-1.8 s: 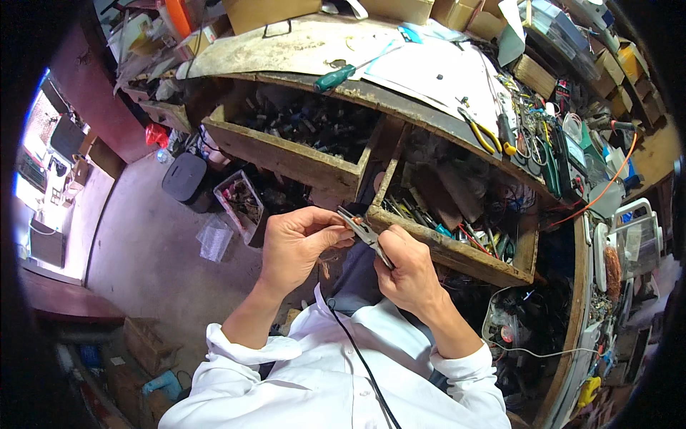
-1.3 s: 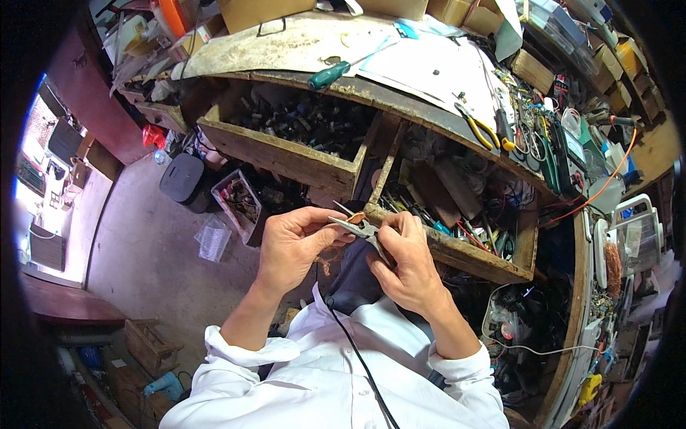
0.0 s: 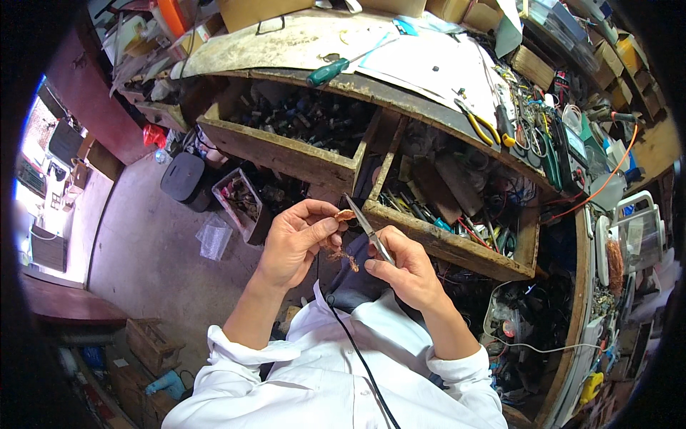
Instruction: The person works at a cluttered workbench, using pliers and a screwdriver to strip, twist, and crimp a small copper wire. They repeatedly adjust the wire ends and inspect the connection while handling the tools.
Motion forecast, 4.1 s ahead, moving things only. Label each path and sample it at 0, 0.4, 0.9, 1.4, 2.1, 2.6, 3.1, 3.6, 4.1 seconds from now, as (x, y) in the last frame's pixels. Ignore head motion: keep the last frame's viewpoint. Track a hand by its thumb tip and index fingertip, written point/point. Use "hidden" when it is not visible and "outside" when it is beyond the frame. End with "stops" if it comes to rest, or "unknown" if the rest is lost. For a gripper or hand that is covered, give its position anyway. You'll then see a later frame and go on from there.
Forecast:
silver needle-nose pliers: (372, 235) (368, 237) (368, 237) (371, 240) (372, 248) (375, 244) (437, 113) (424, 85) (408, 124)
stranded copper wire bundle: (342, 219) (345, 225) (336, 225) (342, 226) (342, 231) (343, 230) (342, 231) (327, 228) (337, 228)
left hand: (330, 220)/(334, 210) (339, 224)/(345, 217) (326, 216)/(336, 215) (331, 222)/(344, 223) (344, 238)/(350, 238) (346, 235)/(351, 234) (335, 225)/(342, 213) (324, 216)/(334, 210) (325, 214)/(336, 206)
right hand: (368, 266)/(372, 258) (367, 266)/(373, 256) (374, 266)/(382, 255) (378, 264)/(387, 254) (385, 274)/(391, 265) (383, 276)/(392, 261) (435, 130)/(450, 132) (433, 95)/(438, 91) (409, 143)/(424, 146)

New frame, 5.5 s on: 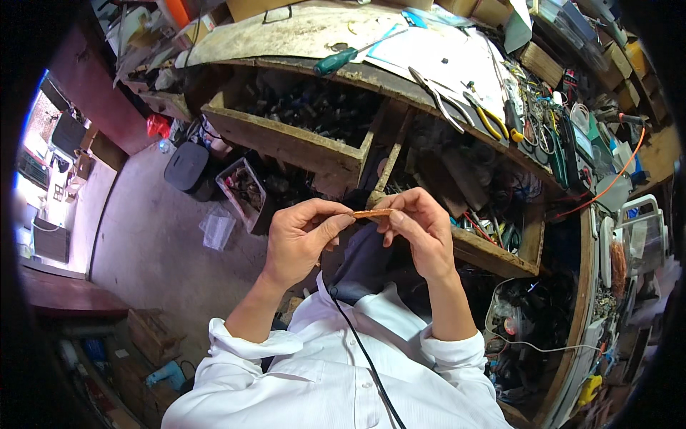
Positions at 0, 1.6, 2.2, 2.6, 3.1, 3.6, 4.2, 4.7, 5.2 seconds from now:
stranded copper wire bundle: (371, 213) (363, 222) (357, 215) (358, 224) (366, 222) (369, 229) (359, 232) (359, 235) (357, 225)
left hand: (347, 221)/(347, 214) (349, 230)/(350, 214) (344, 216)/(349, 222) (349, 227)/(353, 223) (346, 231)/(348, 225) (353, 234)/(355, 230) (350, 233)/(350, 222) (350, 237)/(350, 232) (346, 224)/(351, 220)
right hand: (393, 213)/(390, 203) (376, 221)/(378, 216) (379, 212)/(376, 203) (363, 225)/(368, 219) (366, 227)/(367, 219) (365, 234)/(368, 226) (364, 236)/(367, 230) (369, 231)/(372, 233) (376, 219)/(376, 227)

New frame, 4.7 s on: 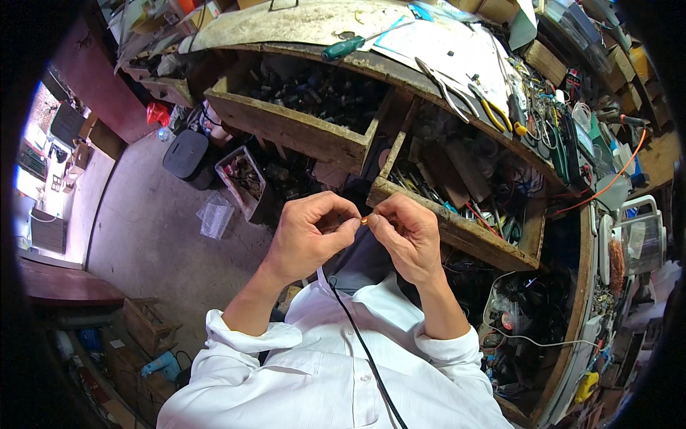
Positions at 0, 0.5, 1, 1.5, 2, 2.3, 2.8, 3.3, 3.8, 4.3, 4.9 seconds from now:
stranded copper wire bundle: (363, 221) (362, 211) (360, 213) (365, 213) (405, 207) (372, 216) (363, 212) (354, 217) (362, 225) (373, 232) (365, 232)
left hand: (355, 223)/(354, 217) (351, 209)/(356, 206) (339, 200)/(342, 204) (335, 192)/(358, 192) (324, 186)/(340, 183) (321, 180)/(338, 177) (348, 218)/(359, 209) (346, 221)/(351, 219) (357, 234)/(352, 232) (363, 229)/(365, 219) (358, 224)/(362, 215)
right hand: (374, 216)/(377, 219) (381, 205)/(381, 213) (396, 196)/(395, 205) (378, 210)/(383, 208) (399, 205)/(403, 205) (390, 197)/(397, 195) (371, 199)/(372, 198) (365, 218)/(365, 204) (371, 228)/(373, 221) (377, 231)/(385, 223) (374, 226)/(376, 215)

